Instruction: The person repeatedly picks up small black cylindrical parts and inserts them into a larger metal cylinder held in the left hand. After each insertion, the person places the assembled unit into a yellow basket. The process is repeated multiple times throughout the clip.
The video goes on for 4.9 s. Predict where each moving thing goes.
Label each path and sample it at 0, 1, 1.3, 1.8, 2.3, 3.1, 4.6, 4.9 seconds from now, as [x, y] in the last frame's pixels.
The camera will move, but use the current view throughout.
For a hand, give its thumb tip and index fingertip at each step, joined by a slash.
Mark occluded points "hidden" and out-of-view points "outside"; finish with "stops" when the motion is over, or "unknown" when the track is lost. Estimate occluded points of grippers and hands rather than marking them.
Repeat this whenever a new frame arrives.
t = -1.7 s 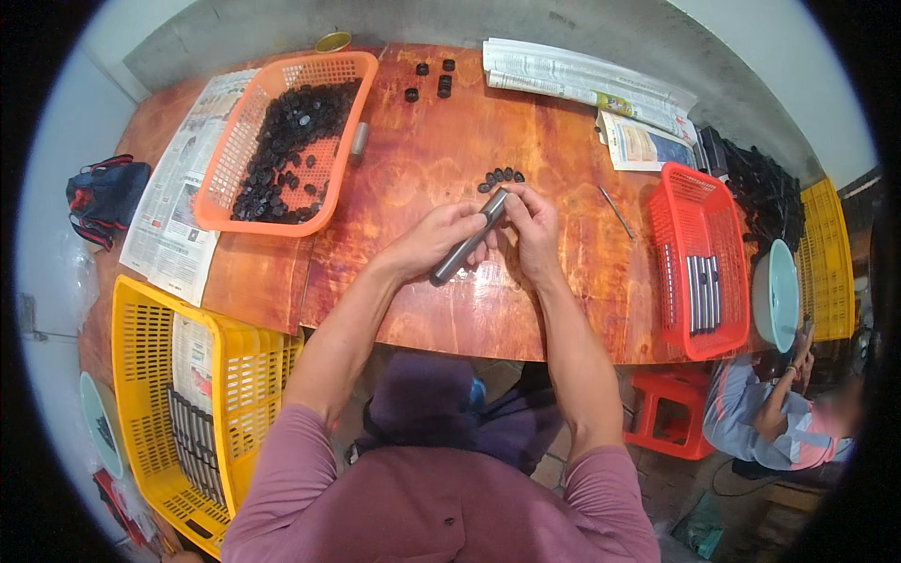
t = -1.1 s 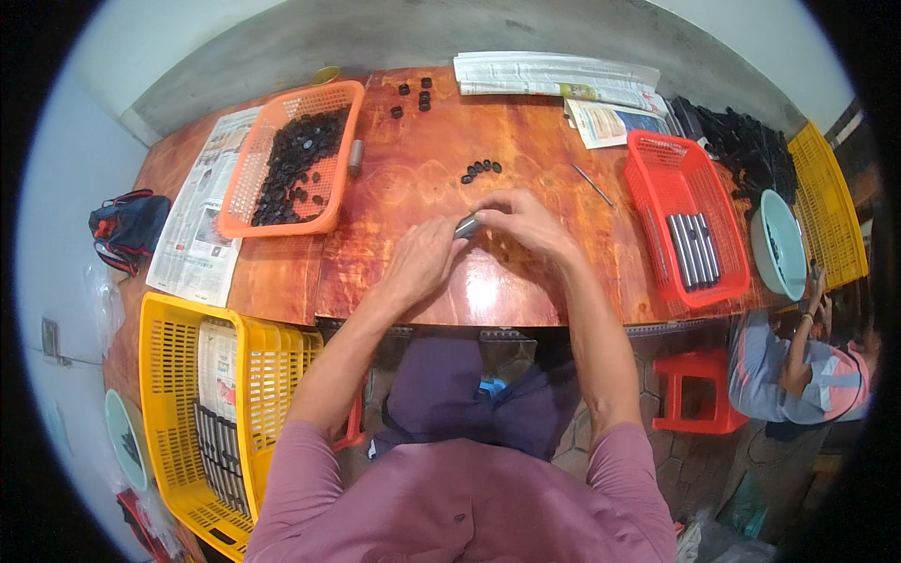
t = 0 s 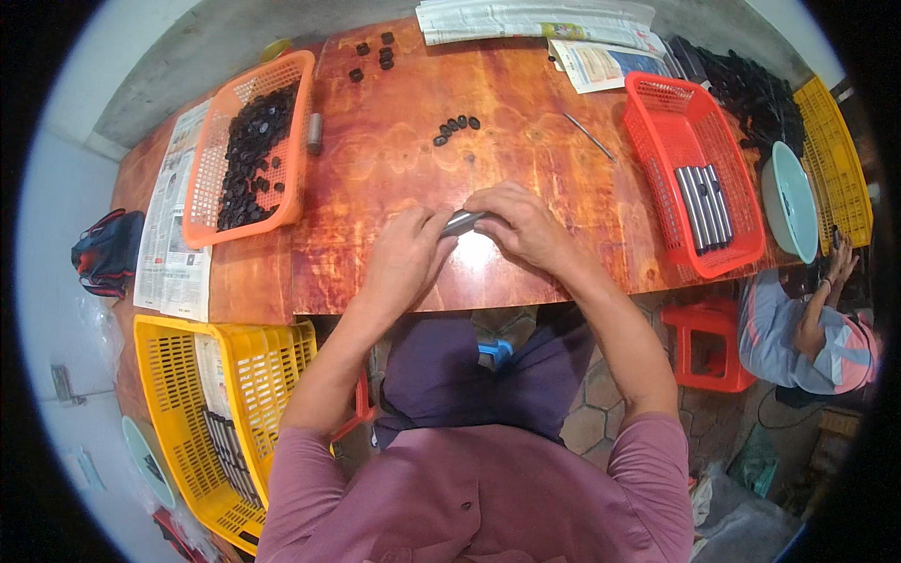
metal tube with black end: [438, 231] [435, 233] [437, 232] [438, 235] [431, 248] [437, 260] [313, 460] [316, 458]
left hand: [452, 242]/[449, 210] [452, 242]/[444, 219] [450, 244]/[443, 219] [452, 247]/[447, 221] [444, 258]/[455, 232] [450, 253]/[454, 227] [310, 470]/[305, 464] [313, 469]/[312, 467]
right hand: [477, 225]/[474, 207] [455, 168]/[466, 168] [455, 175]/[466, 170] [458, 176]/[467, 174] [483, 146]/[481, 174] [471, 151]/[478, 175] [505, 121]/[518, 121] [515, 118]/[530, 126]

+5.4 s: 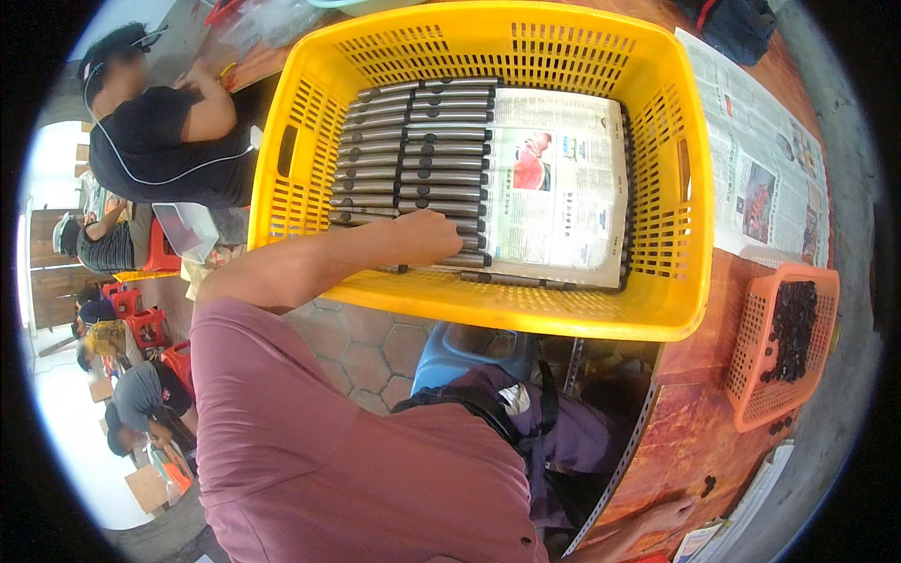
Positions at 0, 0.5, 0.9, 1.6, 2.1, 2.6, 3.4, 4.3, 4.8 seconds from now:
left hand: [436, 255]/[434, 249] [458, 271]/[476, 260] [468, 284]/[471, 269] [472, 263]/[486, 261] [468, 278]/[486, 271] [460, 281]/[479, 271] [539, 201]/[563, 184] [673, 447]/[677, 443] [673, 458]/[676, 454]
right hand: [696, 498]/[689, 497] [696, 499]/[683, 502] [696, 499]/[683, 502] [699, 497]/[683, 501] [697, 496]/[686, 498] [684, 495]/[673, 499] [684, 477]/[675, 477] outside outside

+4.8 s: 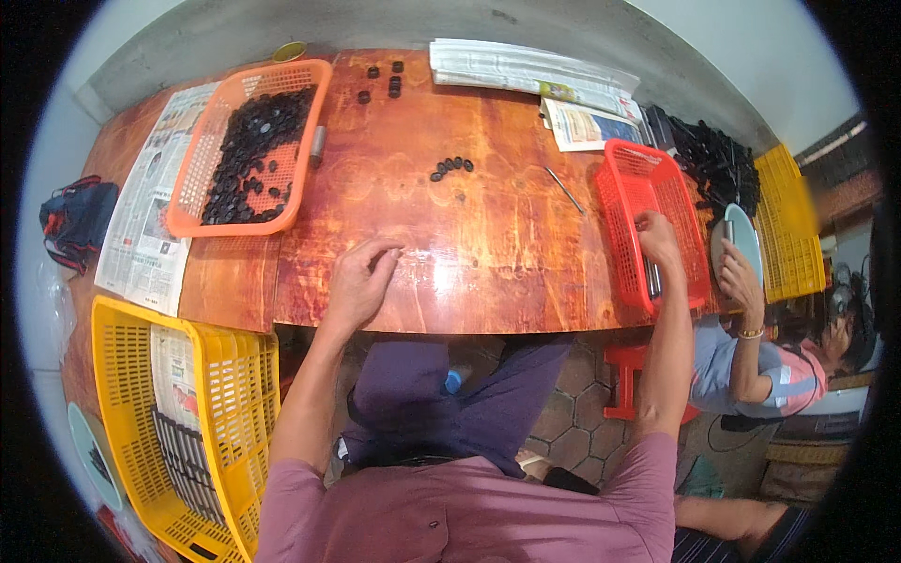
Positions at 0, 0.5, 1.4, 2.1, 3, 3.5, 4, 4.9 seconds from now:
metal tube with black end: [652, 270] [478, 227] [428, 230] [400, 223] [402, 227] [409, 231] [410, 232] [399, 241]
small black oval plug: [436, 176] [436, 176] [436, 176] hidden [451, 208] [448, 206] [412, 210] hidden
left hand: [394, 252]/[397, 244] [398, 244]/[402, 226] [431, 242]/[419, 206] [409, 224]/[408, 206] [408, 223]/[413, 206] [409, 222]/[417, 203] [414, 228]/[418, 194] [396, 204]/[417, 219]
right hand: [632, 230]/[640, 220] [489, 227]/[480, 204] [438, 210]/[429, 192] [442, 189]/[441, 175] [457, 207]/[455, 190] [449, 212]/[453, 198] [420, 218]/[418, 202] [441, 212]/[442, 202]

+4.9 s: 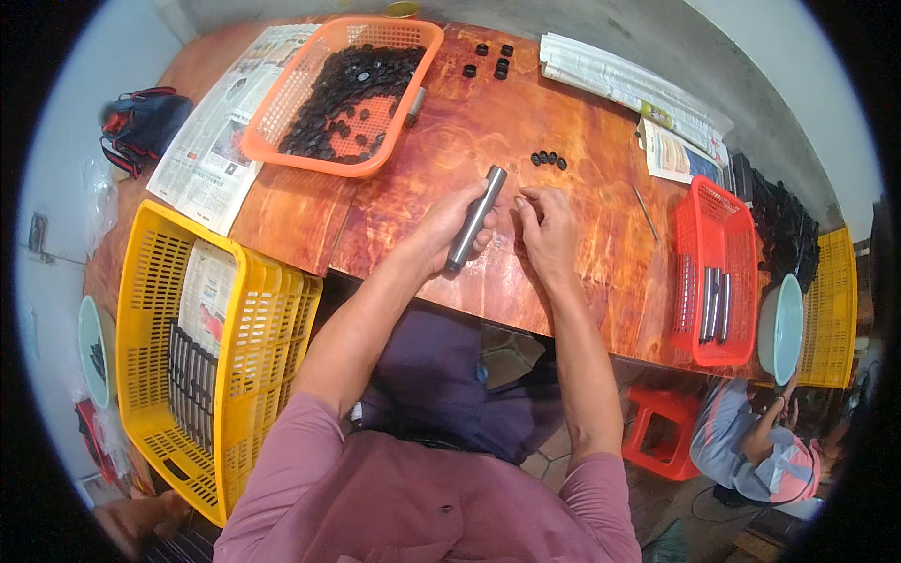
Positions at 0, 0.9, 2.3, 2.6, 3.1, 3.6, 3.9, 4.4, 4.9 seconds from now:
metal tube with black end: [476, 220] [474, 231] [468, 243] [469, 242] [470, 243] [485, 249] [492, 253] [487, 250] [484, 253]
left hand: [483, 182]/[499, 202] [475, 203]/[492, 213] [483, 256]/[488, 232] [480, 257]/[485, 228] [481, 257]/[483, 231] [496, 250]/[499, 233] [503, 247]/[504, 244] [504, 245]/[494, 256] [504, 236]/[488, 266]
right hand: [524, 202]/[527, 193] [524, 201]/[523, 197] [519, 243]/[515, 234] [520, 242]/[517, 234] [520, 243]/[518, 232] [523, 238]/[516, 219] [523, 240]/[517, 218] [518, 245]/[513, 220] [519, 240]/[510, 221]

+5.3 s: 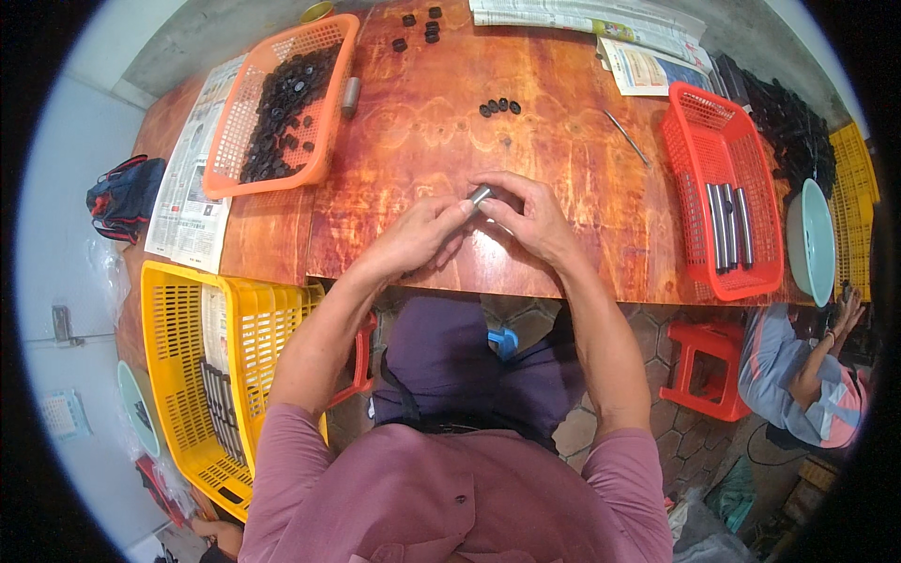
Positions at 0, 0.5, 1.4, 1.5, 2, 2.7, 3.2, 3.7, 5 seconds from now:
metal tube with black end: [452, 225] [438, 226] [432, 210] [433, 211] [426, 217] [427, 218] [432, 220] [434, 224] [438, 230]
left hand: [470, 200]/[464, 234] [446, 199]/[467, 214] [445, 216]/[447, 185] [448, 219]/[448, 187] [442, 225]/[438, 194] [446, 228]/[439, 202] [451, 230]/[444, 205] [456, 231]/[448, 204] [455, 240]/[448, 208]
right hand: [482, 204]/[473, 184] [489, 194]/[477, 183] [489, 193]/[483, 180] [486, 196]/[482, 179] [476, 204]/[471, 186] [480, 214]/[476, 194] [482, 215]/[483, 198] [447, 159]/[459, 156] [446, 162]/[459, 157]

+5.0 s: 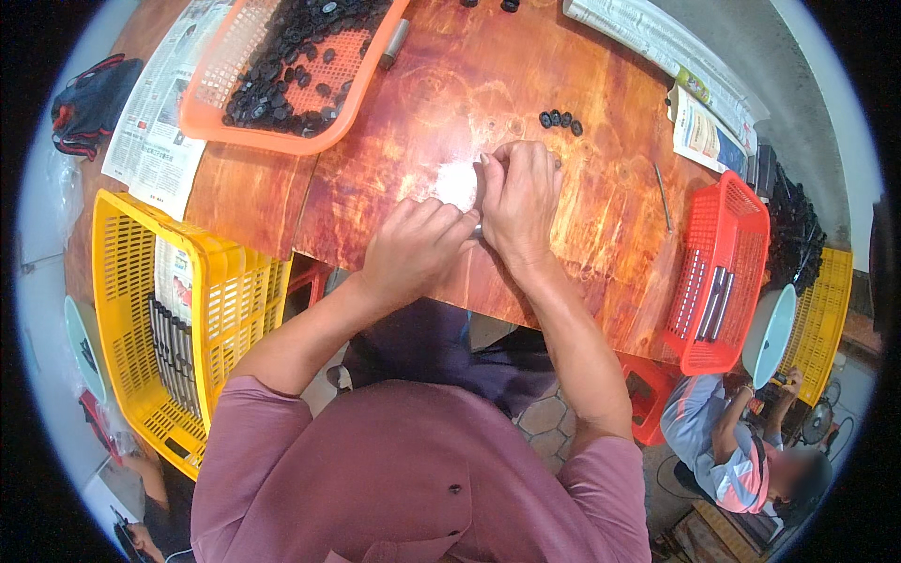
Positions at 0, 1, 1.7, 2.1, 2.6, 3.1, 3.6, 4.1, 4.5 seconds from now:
metal tube with black end: [453, 234] [448, 211] [441, 222] [442, 226] [433, 215] [432, 216] [445, 218] [454, 190] [446, 181]
left hand: [468, 248]/[472, 214] [469, 222]/[468, 194] [452, 183]/[470, 201] [455, 187]/[467, 208] [432, 170]/[465, 191] [437, 168]/[458, 194] [466, 187]/[468, 202] [481, 181]/[460, 161] [471, 187]/[477, 163]
right hand: [484, 161]/[500, 160] [497, 143]/[504, 158] [509, 137]/[509, 158] [506, 137]/[509, 161] [505, 138]/[508, 160] [501, 142]/[505, 157] [499, 142]/[502, 159] [481, 168]/[480, 174] [499, 171]/[502, 168]

